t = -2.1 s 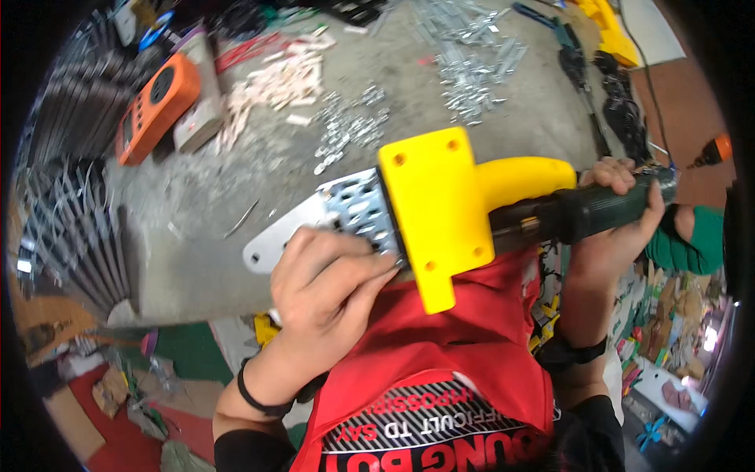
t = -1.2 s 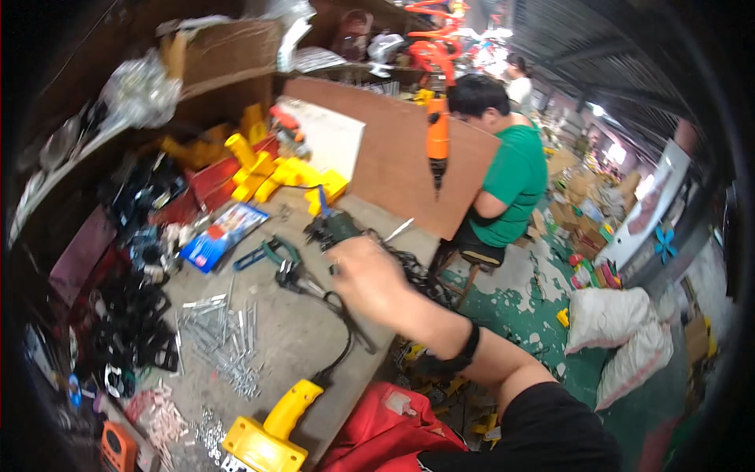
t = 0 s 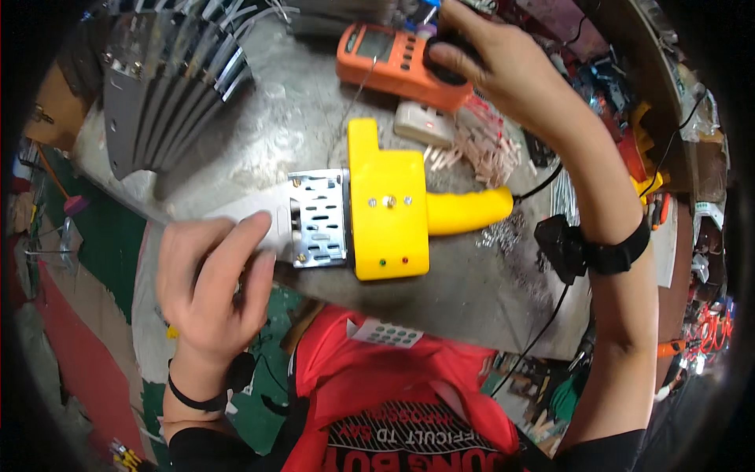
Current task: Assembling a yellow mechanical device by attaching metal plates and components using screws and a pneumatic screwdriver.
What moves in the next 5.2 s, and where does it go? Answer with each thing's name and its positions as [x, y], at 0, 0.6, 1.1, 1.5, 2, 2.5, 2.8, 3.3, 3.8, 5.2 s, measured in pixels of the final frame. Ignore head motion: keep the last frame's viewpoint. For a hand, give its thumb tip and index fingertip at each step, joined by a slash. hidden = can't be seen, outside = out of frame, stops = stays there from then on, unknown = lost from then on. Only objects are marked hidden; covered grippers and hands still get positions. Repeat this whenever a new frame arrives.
yellow pipe welder with metal plate and cord: [387, 215] [387, 215] [387, 215] [387, 215] [387, 215] [387, 215] [387, 215] [387, 215] [387, 215] [370, 244]
sheet of green stickers: [387, 334] [388, 328] [386, 338] [378, 332] [364, 330] stops
black dial knob: hidden hidden hidden hidden hidden hidden hidden hidden [504, 324] [318, 210]
left hand: [264, 250]/[260, 222] [373, 362]/[373, 321] [391, 350]/[393, 335] [383, 347]/[386, 332] [282, 305]/[269, 293] [209, 266]/[209, 248] [268, 249]/[279, 233] [296, 247]/[321, 230] [472, 365]/[518, 348] [317, 182]/[309, 180]
right hand: [436, 57]/[446, 35] [451, 39]/[469, 7] [410, 358]/[418, 354] [403, 352]/[412, 352] [452, 245]/[463, 241] [517, 246]/[511, 232] [555, 156]/[554, 147] [497, 107]/[511, 86] [486, 354]/[493, 279] [508, 216]/[472, 203]

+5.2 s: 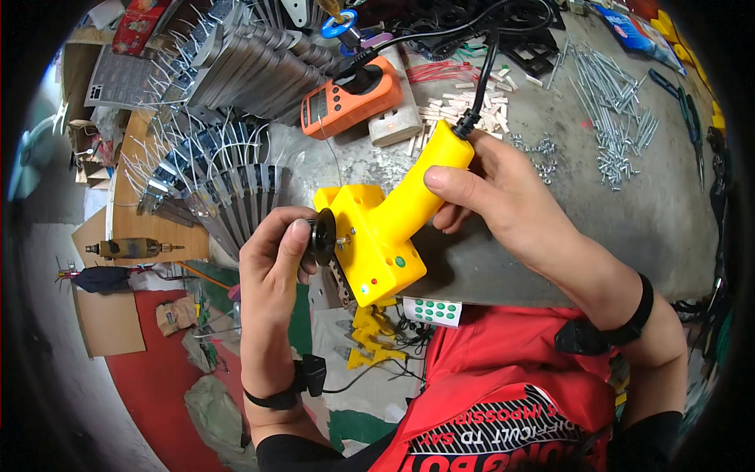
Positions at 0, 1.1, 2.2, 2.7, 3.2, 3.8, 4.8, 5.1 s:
yellow pipe welder with metal plate and cord: [375, 242] [394, 232] [392, 230] [347, 353] [356, 332] hidden hidden hidden
black dial knob: [322, 236] [371, 240] [403, 225] hidden hidden hidden hidden hidden
metal heating plate with perforated bracket: hidden hidden hidden hidden hidden hidden [531, 266] [536, 250]
left hand: [303, 223]/[313, 220] [367, 220]/[355, 266] [462, 213]/[434, 161] [326, 351]/[323, 345] [358, 314]/[358, 314] [257, 258]/[229, 254] [545, 303]/[559, 212] [544, 297]/[554, 197]
right hand: [429, 171]/[430, 170] [441, 175]/[441, 166] outside [339, 184]/[359, 152] [489, 231]/[514, 189] [536, 304]/[536, 281] [516, 38]/[515, 34] [540, 18]/[542, 21]

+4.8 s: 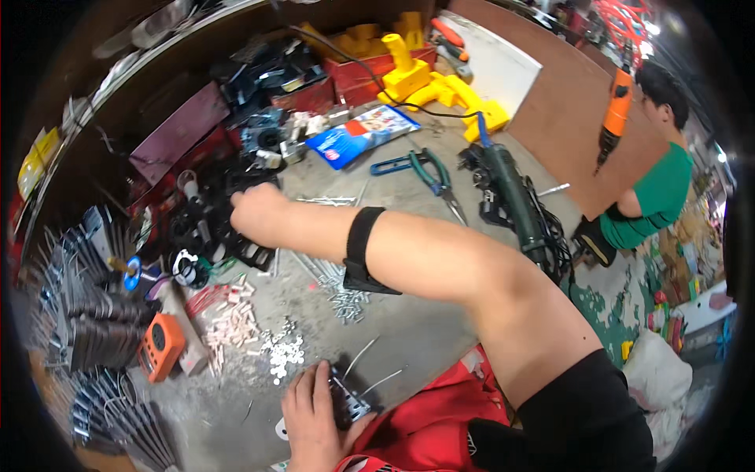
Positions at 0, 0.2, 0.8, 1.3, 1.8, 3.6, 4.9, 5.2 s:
metal heating plate with perforated bracket: [340, 404] [332, 394] [322, 379] [341, 386] [337, 394] stops
black plastic spacer frame: hidden hidden [386, 325] [361, 373] [358, 383] [353, 372] stops
yellow housing half with dial hole: hidden hidden hidden hidden hidden [244, 389] [233, 372] [272, 347]
long silver screws: hidden hidden hidden hidden hidden hidden [379, 238] [320, 322]
left hand: [372, 417]/[325, 367] [361, 418]/[311, 363] [353, 394]/[296, 334] [391, 400]/[357, 343] [388, 398]/[360, 349] [250, 433]/[238, 355] [275, 402]/[249, 363] [306, 379]/[273, 334]
right hand: [258, 226]/[257, 221] [258, 211]/[263, 209] [411, 338]/[407, 324] [438, 281]/[431, 273] [505, 125]/[496, 106] [412, 231]/[391, 217] [409, 239]/[391, 231] [369, 298]/[349, 307]

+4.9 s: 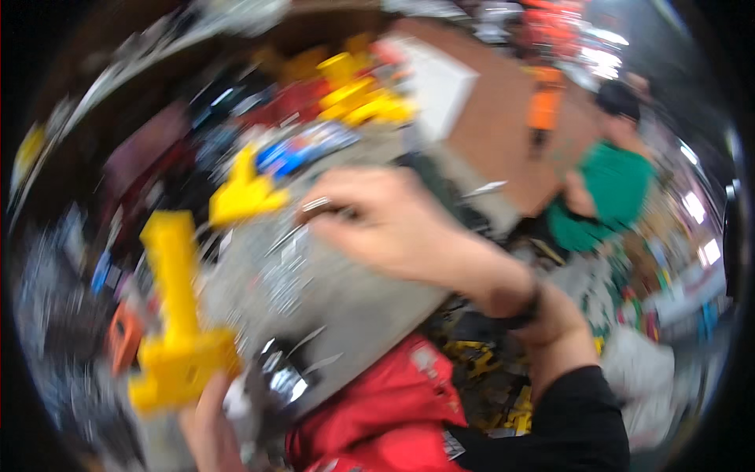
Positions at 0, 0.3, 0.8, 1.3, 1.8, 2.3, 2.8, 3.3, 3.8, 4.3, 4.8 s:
dark green power screwdriver: [439, 186] [439, 186] [439, 186] [439, 186] [439, 186] [439, 186] [439, 186] [439, 186] [439, 186] [442, 197] [397, 228]
black plastic spacer frame: [292, 357] [292, 357] [292, 357] [292, 357] [292, 357] [291, 357] [290, 358] [288, 364] [290, 354] [278, 373] [285, 362]
yellow housing half with dial hole: [182, 348] [214, 320] [234, 333] [227, 329] [196, 317] [332, 330] [334, 340] [310, 342] [312, 334] [297, 352] [304, 340]
long silver screws: [301, 221] [248, 286] [260, 299] [191, 333] [179, 379] [291, 328] [296, 334] hidden hidden hidden hidden
left hand: [217, 376]/[198, 345] [240, 348]/[217, 312] [262, 358]/[226, 326] [261, 348]/[239, 322] [244, 352]/[212, 317] [322, 389]/[263, 312] [323, 391]/[259, 317] [327, 397]/[255, 327] [320, 377]/[264, 312] [309, 393]/[248, 340] [316, 384]/[257, 325]
right hand: [326, 222]/[311, 215] [285, 263]/[267, 267] [270, 292]/[260, 265] [202, 300]/[181, 286] [255, 305]/[218, 277] [368, 326]/[339, 300] [363, 345]/[330, 312] [347, 344]/[323, 318] [356, 317]/[331, 287] [440, 214]/[458, 176] [412, 184]/[392, 186]

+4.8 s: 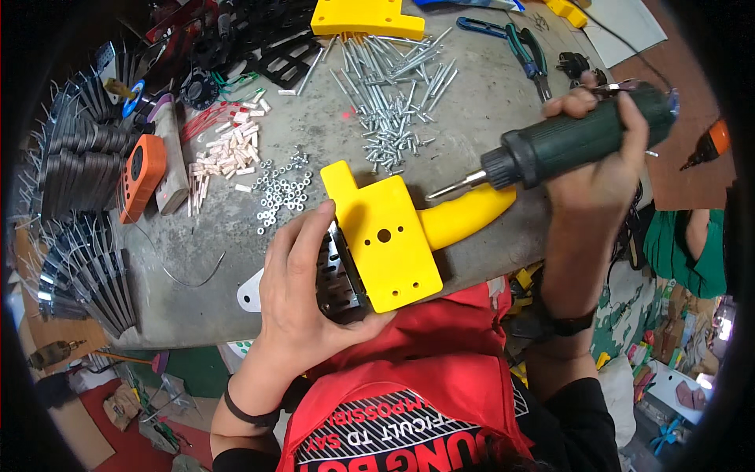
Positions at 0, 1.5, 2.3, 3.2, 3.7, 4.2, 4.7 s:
dark green power screwdriver: [572, 139] [541, 155] [522, 149] [510, 148] [533, 149] stops
yellow housing half with dial hole: [389, 241] [392, 247] [355, 238] [347, 244] [386, 241] [379, 250] [380, 246]
left hand: [378, 301]/[323, 203] [309, 251]/[305, 240] [289, 251]/[282, 236] [283, 253]/[277, 241] [310, 242]/[301, 229] stops
right hand: [623, 102]/[593, 85] [580, 123]/[556, 115] [536, 124]/[515, 123] [523, 121]/[496, 122] [578, 111]/[547, 105] [584, 119]/[553, 106] [578, 116]/[548, 103]

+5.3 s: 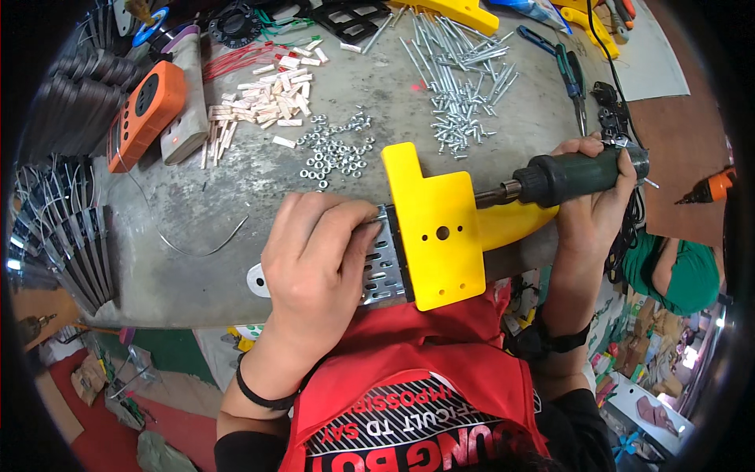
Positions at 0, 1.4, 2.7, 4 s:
dark green power screwdriver: [576, 176] [587, 180] [583, 228] [581, 229]
metal heating plate with perforated bracket: [368, 262] [372, 268] [347, 244] [339, 241]
black plastic spacer frame: [400, 254] [404, 258] [397, 233] [380, 238]
yellow housing half with dial hole: [442, 238] [446, 241] [438, 220] [425, 220]
left hand: [365, 225]/[365, 215] [371, 228]/[369, 219] [297, 171]/[300, 158] [371, 290]/[368, 284]
right hand: [623, 154]/[598, 139] [636, 161]/[614, 144] [629, 217]/[611, 186] [627, 220]/[604, 188]

